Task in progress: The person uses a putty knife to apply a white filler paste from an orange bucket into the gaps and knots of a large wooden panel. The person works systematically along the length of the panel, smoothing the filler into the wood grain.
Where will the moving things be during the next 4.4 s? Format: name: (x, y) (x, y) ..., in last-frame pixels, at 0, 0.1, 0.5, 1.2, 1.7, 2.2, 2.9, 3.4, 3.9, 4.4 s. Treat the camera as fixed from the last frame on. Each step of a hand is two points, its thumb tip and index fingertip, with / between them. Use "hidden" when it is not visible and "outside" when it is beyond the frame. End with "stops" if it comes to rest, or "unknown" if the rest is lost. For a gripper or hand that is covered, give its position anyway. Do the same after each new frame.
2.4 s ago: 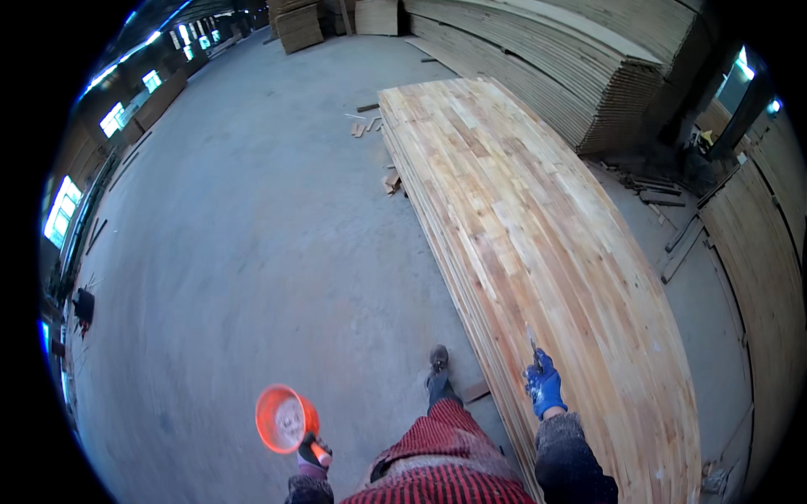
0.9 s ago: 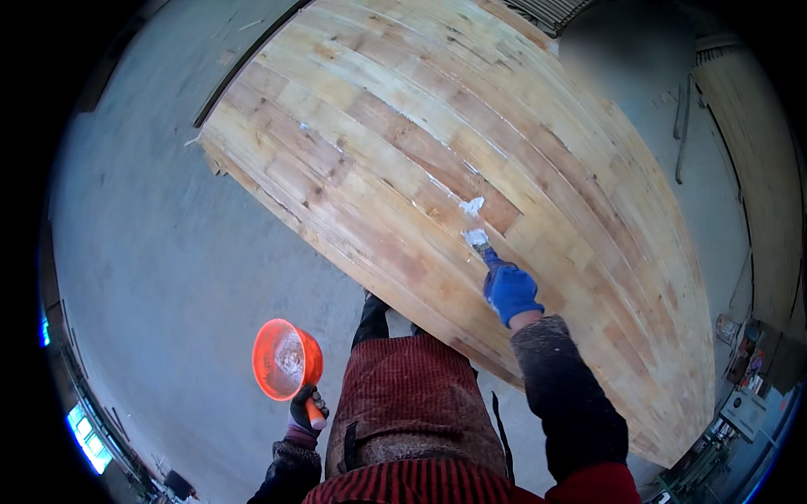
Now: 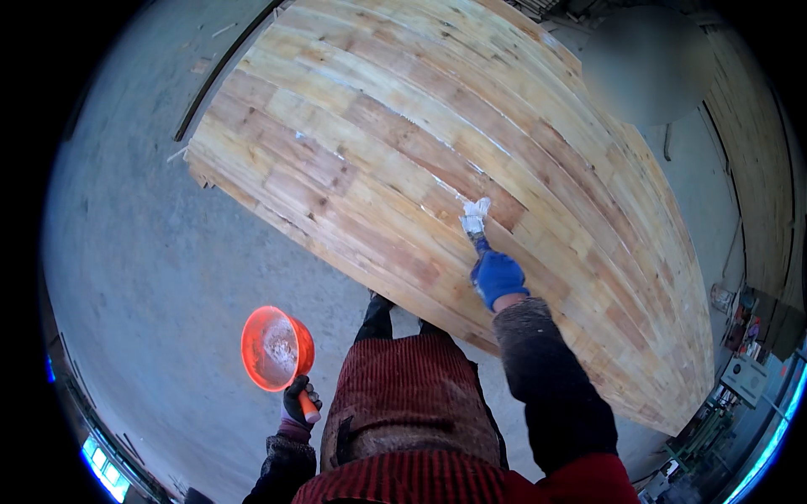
orange plastic filler bucket with handle: (277, 349) (279, 351) (283, 352) (293, 373) (301, 384) (303, 377) (294, 372) (293, 361) (258, 317) (248, 314)
putty knife: (477, 234) (481, 235) (487, 236) (423, 232) (431, 230) (424, 202) (435, 230) (318, 302) (250, 332) (239, 312)
left hand: (300, 378)/(303, 381) (302, 380)/(305, 382) (308, 382)/(310, 384) (323, 401)/(325, 401) (332, 407)/(335, 407) (333, 401)/(336, 402) (329, 397)/(330, 396) (328, 397)/(325, 392) (277, 369)/(271, 358) (272, 371)/(266, 355)
right hand: (483, 261)/(484, 248) (490, 255)/(491, 239) (490, 263)/(492, 245) (438, 263)/(436, 238) (450, 250)/(438, 228) (443, 225)/(435, 209) (450, 255)/(445, 234) (345, 328)/(336, 304) (257, 349)/(262, 334) (254, 337)/(254, 320)

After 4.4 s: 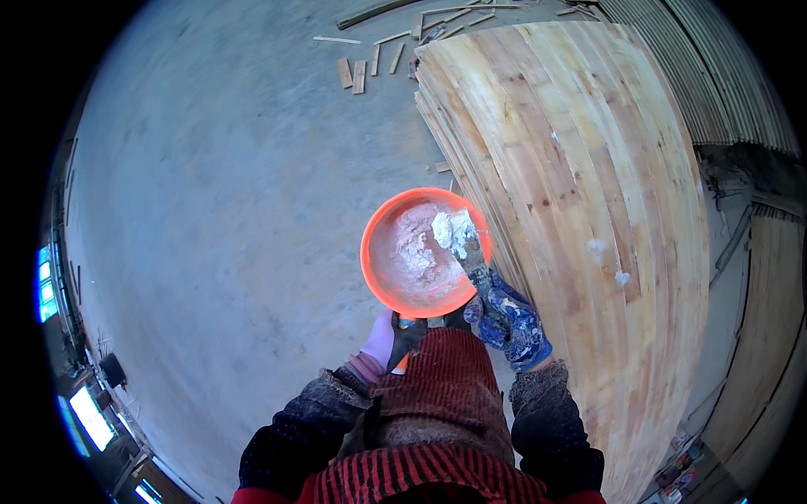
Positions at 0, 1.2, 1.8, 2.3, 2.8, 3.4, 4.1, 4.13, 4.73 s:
orange plastic filler bucket with handle: (426, 253) (370, 292) (364, 291) (359, 290) stops
putty knife: (472, 255) (516, 206) (515, 216) (517, 190) (509, 207) (520, 195) (515, 241) (518, 246) (518, 236)
left hand: (422, 328)/(420, 307) (388, 346)/(385, 342) (383, 346)/(380, 342) stops
right hand: (494, 293)/(479, 272) (520, 243)/(524, 217) (525, 237)/(525, 221) (525, 215)/(524, 199) (519, 226)/(514, 211) (532, 220)/(528, 210) (519, 273)/(522, 254) (525, 269)/(526, 250) (527, 260)/(524, 242)

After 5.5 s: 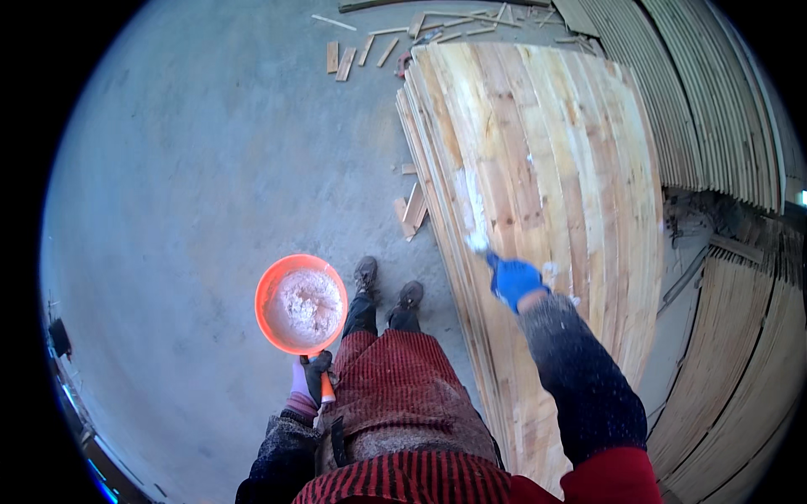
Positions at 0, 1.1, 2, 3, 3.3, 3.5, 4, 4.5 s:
orange plastic filler bucket with handle: (301, 305) (333, 306) (472, 402) (472, 420) (488, 460) (486, 493) outside outside
putty knife: (485, 252) (537, 354) (460, 425) (463, 446) (484, 474) outside outside outside
left hand: (328, 356)/(324, 351) (325, 357)/(324, 346) (419, 382)/(413, 377) (426, 389)/(421, 381) (457, 440)/(451, 436) (465, 476)/(461, 474) outside outside
right hand: (501, 261)/(494, 249) (524, 387)/(534, 363) (407, 475)/(422, 475) (231, 413)/(228, 406) outside (317, 500)/(315, 498) outside outside

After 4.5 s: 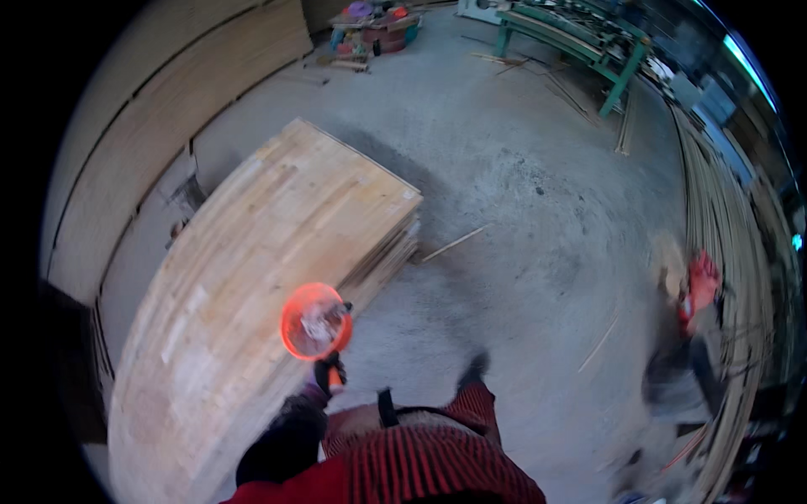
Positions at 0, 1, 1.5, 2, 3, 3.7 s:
orange plastic filler bucket with handle: (317, 323) (363, 118) (305, 84) (259, 97) (176, 168) (192, 153)
putty knife: (338, 311) (370, 107) (307, 76) (256, 94) (172, 161) (191, 150)
left hand: (336, 359)/(338, 363) (395, 133)/(396, 136) (331, 90)/(334, 93) (276, 98)/(278, 101) (265, 114)/(265, 115) (297, 84)/(299, 87)
right hand: (519, 482)/(513, 489) (490, 111)/(488, 117) (380, 67)/(378, 72) (286, 82)/(284, 87) (188, 162)/(193, 164) (210, 151)/(214, 154)

